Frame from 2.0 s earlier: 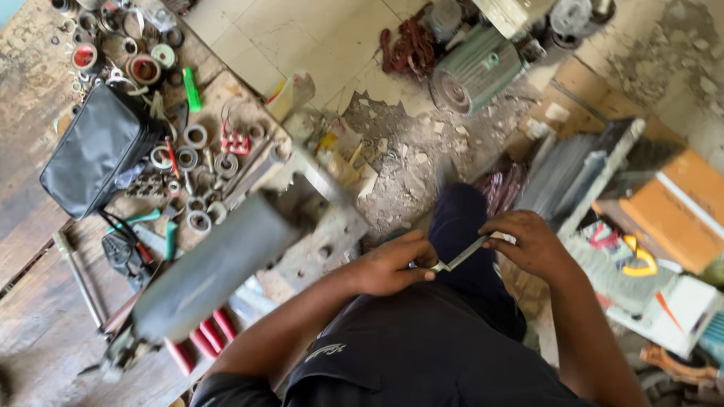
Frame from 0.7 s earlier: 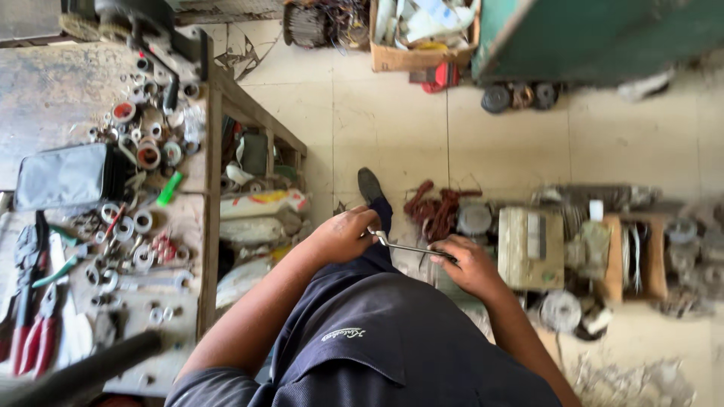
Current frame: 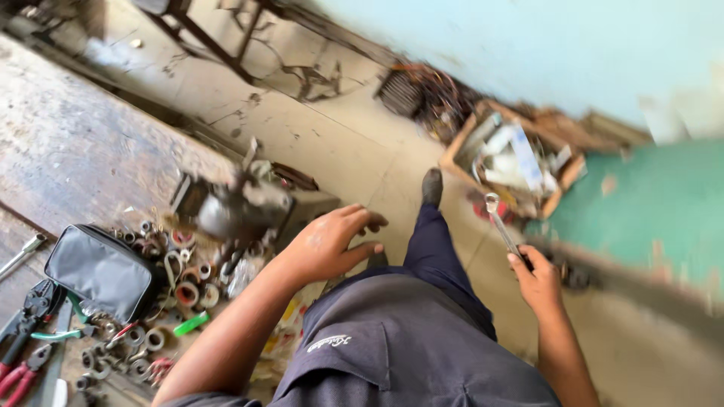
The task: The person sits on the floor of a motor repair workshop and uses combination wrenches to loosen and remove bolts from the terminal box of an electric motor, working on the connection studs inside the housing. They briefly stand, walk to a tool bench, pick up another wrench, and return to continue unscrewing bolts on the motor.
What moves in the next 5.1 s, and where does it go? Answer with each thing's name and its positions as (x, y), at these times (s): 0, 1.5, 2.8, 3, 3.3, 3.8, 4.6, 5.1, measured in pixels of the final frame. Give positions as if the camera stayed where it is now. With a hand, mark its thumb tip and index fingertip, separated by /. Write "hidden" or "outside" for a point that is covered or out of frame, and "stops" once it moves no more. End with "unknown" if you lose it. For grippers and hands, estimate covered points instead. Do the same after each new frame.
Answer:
long offset ring spanner: (508, 239) (171, 93) (173, 140) (180, 142) (208, 145) (242, 140) (161, 105) (155, 98)
left hand: (377, 248)/(380, 221) (167, 90)/(177, 88) (162, 145)/(163, 147) (169, 147)/(170, 148) (194, 153)/(198, 158) (226, 163)/(228, 173) (156, 99)/(156, 104) (148, 94)/(148, 96)
right hand: (508, 254)/(512, 249) (161, 61)/(156, 65) (145, 150)/(123, 144) (148, 151)/(135, 148) (161, 155)/(148, 152) (162, 152)/(152, 151) (171, 74)/(171, 80) (162, 66)/(160, 75)

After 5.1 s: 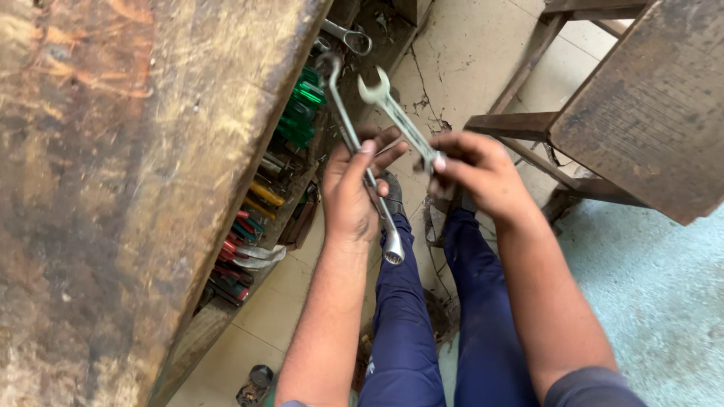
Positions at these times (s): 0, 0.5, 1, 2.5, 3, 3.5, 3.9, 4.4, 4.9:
long offset ring spanner: (361, 161) (336, 179) (346, 176) (373, 215) (361, 218) (355, 211) (372, 176) (392, 185) (401, 257)
double open-ended wrench: hidden hidden hidden hidden hidden hidden (426, 166) (439, 178) (507, 223)
left hand: (369, 147)/(373, 131) (325, 160)/(331, 144) (337, 159)/(344, 144) (373, 201)/(379, 187) (360, 206)/(366, 192) (352, 197)/(358, 182) (369, 166)/(377, 147) (395, 174)/(404, 150) (422, 242)/(421, 218)
right hand: (437, 158)/(426, 140) (351, 26)/(353, 7) (351, 46)/(370, 26) unknown

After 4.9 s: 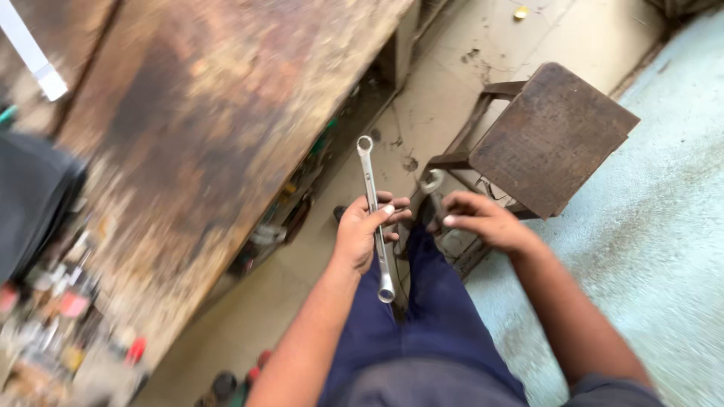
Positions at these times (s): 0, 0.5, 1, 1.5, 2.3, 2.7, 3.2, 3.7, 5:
long offset ring spanner: (376, 217) (253, 351) outside outside outside outside outside outside outside
double open-ended wrench: (436, 203) (352, 253) (113, 389) outside outside outside outside outside outside
left hand: (388, 207)/(389, 197) (264, 371)/(263, 367) outside outside outside outside outside outside outside
right hand: (447, 220)/(438, 214) (370, 267)/(364, 263) (130, 397)/(124, 394) outside outside outside outside outside outside

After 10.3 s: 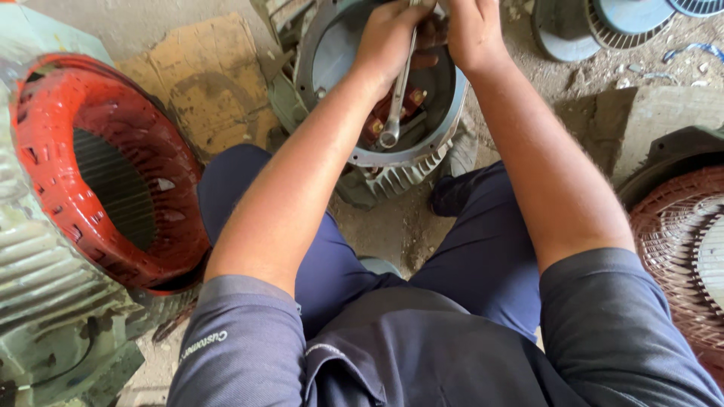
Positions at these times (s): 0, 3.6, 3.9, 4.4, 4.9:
long offset ring spanner: (404, 70) (362, 68) (352, 73) (350, 73) (358, 65)
left hand: outside/(436, 16) (363, 76)/(348, 74) (354, 81)/(336, 74) (352, 82)/(332, 78) (357, 76)/(337, 63)
right hand: outside (453, 39)/(450, 42) (444, 34)/(441, 36) (420, 25)/(420, 20) (423, 25)/(423, 16)

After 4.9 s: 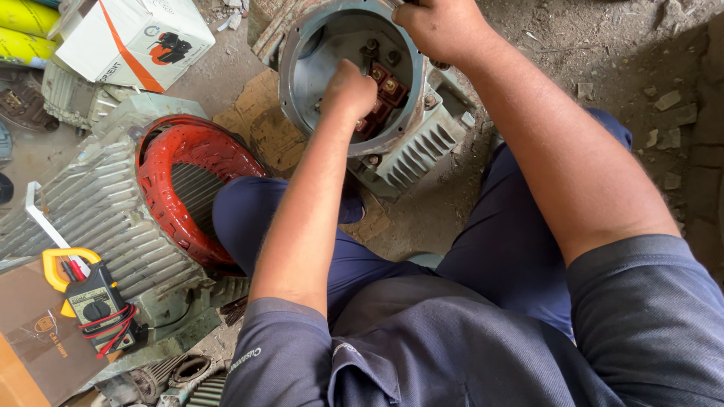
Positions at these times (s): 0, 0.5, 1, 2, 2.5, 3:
long offset ring spanner: (366, 68) (364, 62) (361, 64) (344, 64) (336, 65) hidden
left hand: (366, 78)/(350, 72) (369, 81)/(364, 84) (363, 74)/(361, 73) (368, 86)/(359, 90) (328, 78)/(326, 63) (356, 76)/(343, 81)
right hand: (403, 14)/(402, 6) (405, 13)/(404, 6) (403, 16)/(407, 9) (410, 17)/(413, 13) (419, 21)/(413, 6) (412, 24)/(405, 10)

